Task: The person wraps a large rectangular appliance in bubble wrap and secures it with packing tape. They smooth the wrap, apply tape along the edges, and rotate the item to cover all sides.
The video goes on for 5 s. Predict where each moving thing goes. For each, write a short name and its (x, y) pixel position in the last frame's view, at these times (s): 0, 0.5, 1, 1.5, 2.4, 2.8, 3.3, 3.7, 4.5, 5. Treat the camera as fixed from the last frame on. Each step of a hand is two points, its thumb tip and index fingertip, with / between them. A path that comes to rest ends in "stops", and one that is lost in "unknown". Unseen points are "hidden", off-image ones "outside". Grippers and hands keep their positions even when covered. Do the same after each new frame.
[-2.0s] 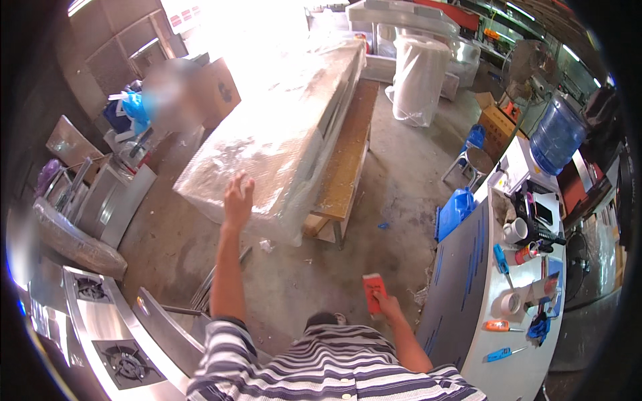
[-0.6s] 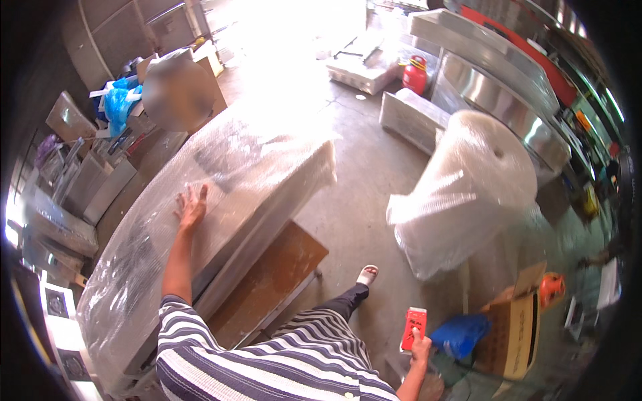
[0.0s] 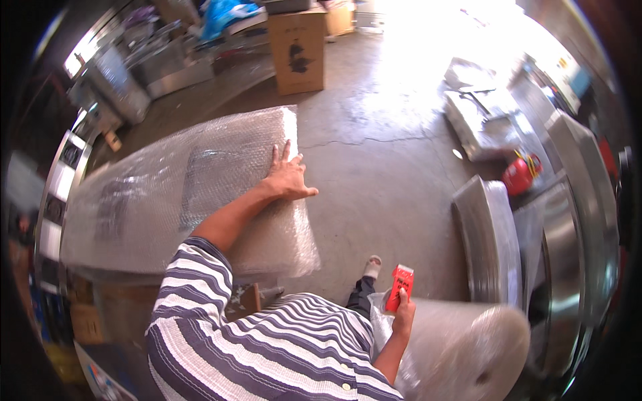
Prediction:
red tape dispenser: (399, 289) (406, 169) (361, 176) (322, 181) (320, 207) (321, 216) (334, 208) (377, 193) (331, 115) (242, 102)
left hand: (313, 191)/(298, 165) (337, 183)/(319, 183) (339, 160)/(341, 162) (234, 170)/(229, 171) (306, 197)/(298, 179) (301, 224)/(292, 203) (294, 230)/(286, 206) (328, 232)/(302, 222) (170, 169)/(159, 180) (176, 166)/(170, 173)
right hand: (404, 289)/(395, 293) (410, 169)/(407, 177) (373, 180)/(369, 175) (329, 177)/(334, 183) (312, 206)/(319, 210) (317, 213)/(327, 215) (336, 216)/(336, 213) (371, 192)/(381, 190) (326, 114)/(332, 115) (239, 101)/(246, 99)

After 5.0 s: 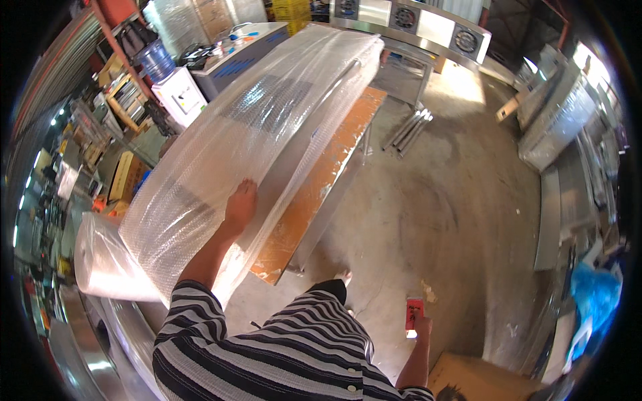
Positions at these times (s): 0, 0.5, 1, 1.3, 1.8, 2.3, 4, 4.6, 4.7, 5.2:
red tape dispenser: (414, 315) (402, 222) (373, 152) (364, 142) (342, 127) (336, 131) (340, 131) (335, 145) (333, 145) (330, 155)
left hand: (262, 191)/(259, 182) (296, 143)/(293, 134) (301, 135)/(296, 132) (341, 121)/(342, 121) (297, 102)/(297, 106) (294, 112)/(288, 95) (315, 137)/(311, 128) (310, 139)/(306, 121) (311, 138)/(308, 116) (310, 142)/(316, 121)
right hand: (416, 312)/(417, 322) (402, 217)/(403, 229) (375, 151)/(375, 159) (369, 143)/(365, 138) (344, 126)/(347, 131) (337, 125)/(345, 140) (341, 126)/(345, 139) (337, 142)/(337, 150) (335, 144)/(334, 150) (332, 153)/(332, 161)

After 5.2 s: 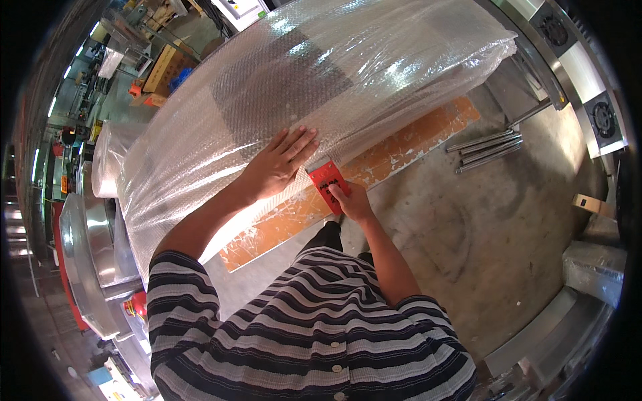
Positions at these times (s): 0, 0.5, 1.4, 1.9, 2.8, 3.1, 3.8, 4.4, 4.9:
red tape dispenser: (328, 183) (338, 194) (332, 267) (225, 243) (115, 222) (112, 211) (121, 121) (192, 47) (204, 50)
left hand: (297, 170)/(317, 144) (296, 167)/(317, 151) (324, 225)/(336, 201) (153, 312)/(147, 303) (136, 240)/(139, 235) (120, 145)/(126, 139) (170, 60)/(182, 57) (188, 34)/(195, 44) (204, 61)/(208, 64)
right hand: (329, 186)/(330, 189) (336, 190)/(347, 197) (323, 266)/(341, 265) (229, 259)/(227, 237) (110, 223)/(122, 228) (107, 212)/(118, 218) (115, 120)/(125, 126) (186, 45)/(188, 54) (200, 47)/(204, 53)

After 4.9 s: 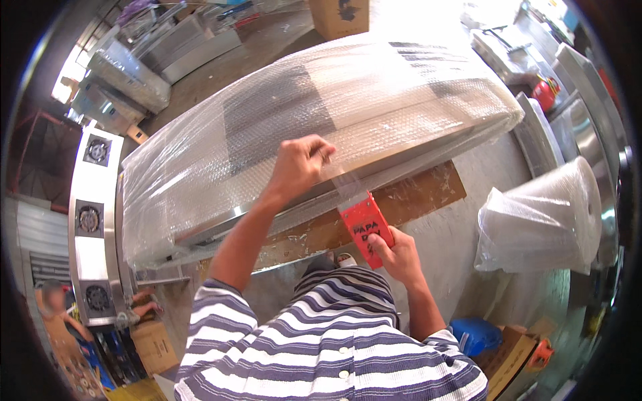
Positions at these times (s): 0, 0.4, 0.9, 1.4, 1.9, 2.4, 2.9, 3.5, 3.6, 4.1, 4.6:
red tape dispenser: (367, 230) (348, 206) (351, 208) (354, 211) (356, 218) (357, 217) (359, 217) (357, 219) (356, 220) (353, 219) (339, 203)
left hand: (332, 150)/(333, 152) (332, 134)/(330, 117) (328, 137)/(320, 111) (327, 192)/(324, 149) (327, 189)/(327, 159) (331, 212)/(328, 195) (326, 197)/(327, 196) (325, 184)/(322, 184) (324, 183)/(321, 184) (324, 180)/(317, 183) (314, 183)/(319, 173)
right hand: (371, 237)/(374, 236) (351, 204)/(349, 213) (353, 206)/(353, 216) (357, 210)/(357, 220) (360, 217)/(359, 227) (360, 218)/(359, 227) (361, 217)/(361, 226) (361, 220)/(359, 228) (360, 222)/(358, 230) (358, 222)/(355, 224) (342, 209)/(344, 210)

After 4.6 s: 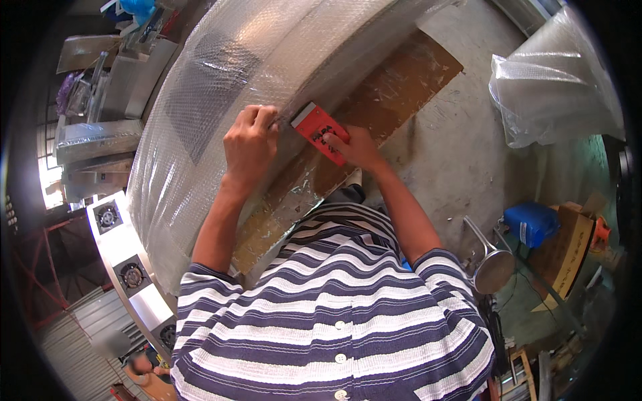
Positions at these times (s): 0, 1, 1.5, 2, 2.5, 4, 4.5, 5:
red tape dispenser: (321, 133) (352, 165) (371, 206) (294, 247) (220, 260) (225, 255) (228, 258) (240, 259)
left hand: (274, 128)/(272, 116) (295, 134)/(312, 111) (332, 190)/(320, 167) (246, 241)/(263, 236) (171, 205)/(174, 204) (213, 244)/(215, 246) (209, 242)/(209, 248) (205, 240)/(205, 246)
right hand: (326, 138)/(332, 137) (349, 168)/(358, 159) (369, 208)/(377, 209) (296, 257)/(301, 246) (217, 267)/(231, 263) (221, 258)/(235, 259) (224, 262)/(237, 260) (237, 266)/(249, 261)

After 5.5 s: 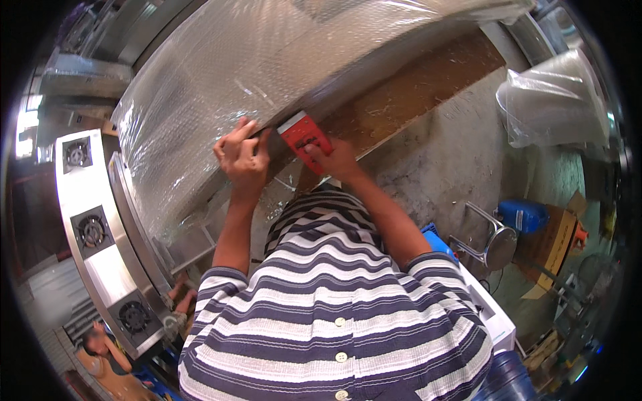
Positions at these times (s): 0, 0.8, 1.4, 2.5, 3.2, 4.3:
red tape dispenser: (306, 142) (325, 153) (343, 189) (230, 238) (232, 224) (247, 231)
left hand: (265, 134)/(259, 141) (283, 142)/(299, 118) (292, 146)/(299, 122) (166, 157)/(169, 150) (198, 191)/(181, 159) (211, 203)/(211, 206)
right hand: (306, 149)/(311, 148) (323, 157)/(336, 157) (338, 196)/(349, 189) (226, 245)/(241, 239) (227, 227)/(240, 230) (245, 237)/(255, 234)

